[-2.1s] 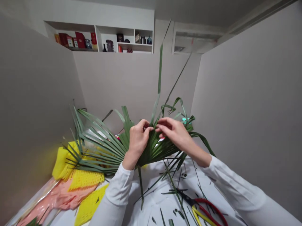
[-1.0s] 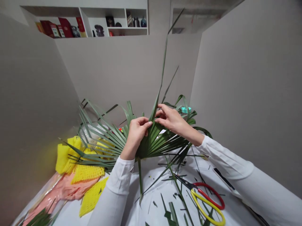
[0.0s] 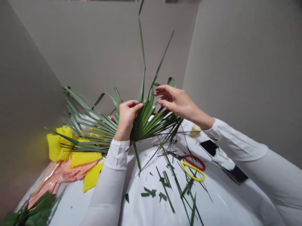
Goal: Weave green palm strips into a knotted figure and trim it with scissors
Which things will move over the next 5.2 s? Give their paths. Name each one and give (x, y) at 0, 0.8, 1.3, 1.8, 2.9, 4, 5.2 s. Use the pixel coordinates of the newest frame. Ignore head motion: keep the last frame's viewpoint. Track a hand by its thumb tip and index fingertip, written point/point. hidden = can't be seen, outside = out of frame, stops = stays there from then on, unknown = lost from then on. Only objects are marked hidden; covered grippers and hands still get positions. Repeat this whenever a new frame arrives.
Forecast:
fan-shaped green palm leaf: (142, 124) (138, 119) (139, 123) (135, 127) (140, 126) (141, 130) (136, 130)
red and yellow handled scissors: (185, 162) (185, 160) (195, 155) hidden (172, 113) (165, 89) (168, 124)
left hand: (144, 103)/(141, 105) (133, 97)/(131, 98) (134, 96)/(135, 100) (139, 103)/(134, 104) (146, 100)/(138, 99) (151, 105)/(142, 95) (142, 102)/(135, 95)
right hand: (159, 102)/(153, 92) (192, 171)/(192, 166) (208, 160)/(198, 154) unknown

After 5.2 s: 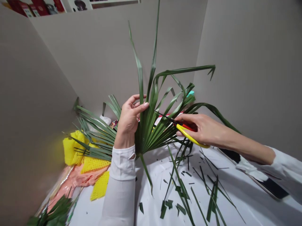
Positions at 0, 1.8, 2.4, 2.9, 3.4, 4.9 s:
fan-shaped green palm leaf: (147, 135) (147, 141) (144, 144) (143, 146) (143, 146) (140, 145)
red and yellow handled scissors: (182, 127) (185, 117) (182, 118) (179, 127) (176, 128) (166, 129)
left hand: (153, 105)/(145, 97) (158, 110)/(152, 102) (159, 113)/(154, 105) (159, 113)/(152, 106) (158, 116)/(151, 108) (154, 112)/(146, 108)
right hand: (175, 131)/(173, 126) (183, 118)/(182, 120) (177, 123)/(169, 124) (169, 134)/(163, 128) (167, 135)/(170, 134) (157, 138)/(163, 133)

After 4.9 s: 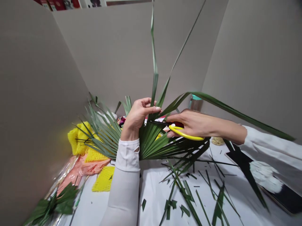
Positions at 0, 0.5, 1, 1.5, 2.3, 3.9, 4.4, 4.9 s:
fan-shaped green palm leaf: (149, 141) (147, 143) (145, 143) (146, 142) (146, 139) (148, 134) stops
red and yellow handled scissors: (176, 128) (171, 129) (168, 128) (168, 128) (169, 124) (167, 109) (170, 109) (177, 104)
bunch of cut palm strips: (155, 108) (150, 107) (151, 106) (151, 104) (117, 88) (126, 121) (128, 126) (128, 127)
left hand: (165, 109)/(157, 105) (156, 106)/(151, 105) (160, 105)/(150, 104) (164, 109)/(153, 105) (130, 84)/(128, 96) (131, 119)/(132, 119) (134, 123)/(134, 124) (135, 124)/(134, 124)
right hand: (166, 136)/(171, 132) (163, 137)/(166, 130) (160, 132)/(165, 129) (164, 129)/(166, 130) (165, 126)/(169, 125) (163, 109)/(164, 106) (165, 107)/(164, 106) (175, 97)/(174, 97)

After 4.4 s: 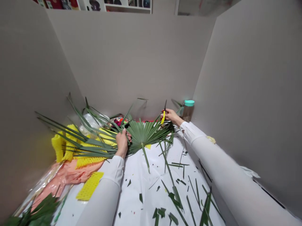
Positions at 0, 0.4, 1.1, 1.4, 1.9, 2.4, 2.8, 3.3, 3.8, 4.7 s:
red and yellow handled scissors: (164, 115) (170, 110) (161, 141) (163, 174) (170, 176) stops
bunch of cut palm strips: (120, 130) (121, 131) (124, 124) (126, 119) (153, 143) (160, 153) (161, 161) (147, 169) (156, 156) (192, 166)
right hand: (159, 113)/(158, 112) (169, 103)/(167, 103) (156, 141)/(156, 138) (160, 183)/(162, 179) (159, 142)/(156, 142) (165, 141)/(163, 140) (166, 151)/(167, 140) (158, 171)/(153, 171) (166, 139)/(149, 118) (197, 172)/(185, 179)

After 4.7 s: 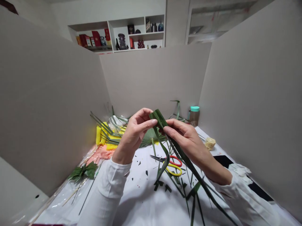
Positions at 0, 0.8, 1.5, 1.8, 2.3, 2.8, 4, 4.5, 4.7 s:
bunch of cut palm strips: (161, 126) (165, 135) (165, 140) (165, 141) (166, 141) (167, 145) (165, 144) stops
left hand: (159, 120)/(154, 116) (171, 124)/(168, 123) (175, 128)/(171, 123) (176, 128)/(175, 123) (177, 128)/(174, 127) (178, 131)/(177, 130) (177, 130)/(175, 128) stops
right hand: (162, 127)/(160, 132) (169, 129)/(172, 129) (173, 128)/(174, 126) (174, 132)/(176, 129) (176, 129)/(176, 128) (178, 131)/(179, 132) (178, 130)/(181, 131) stops

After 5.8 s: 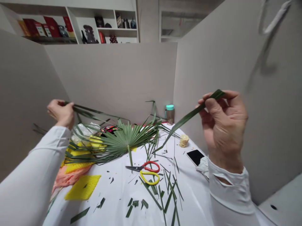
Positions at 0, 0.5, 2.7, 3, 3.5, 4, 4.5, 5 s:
bunch of cut palm strips: (86, 112) (104, 132) stops
single long palm strip: (189, 117) (181, 100) (157, 184) (103, 213) (93, 207) (78, 209) (79, 210) (79, 195)
loose palm leaf scraps: (169, 196) (169, 196) (169, 196) (169, 196) (169, 196) (180, 185) (180, 190) (174, 180)
left hand: (68, 94)/(65, 97) (83, 106)/(82, 101) (83, 178)/(98, 172) (139, 210)/(137, 207) (135, 212)/(131, 210) (118, 208)/(113, 205) (118, 212)/(113, 207) (112, 198)/(110, 194)
right hand: (204, 98)/(219, 94) (199, 72)/(209, 77) (200, 208)/(202, 197) outside/(178, 224) (186, 217)/(179, 210) (180, 197)/(169, 186) (160, 172)/(155, 169) (143, 175)/(143, 170)

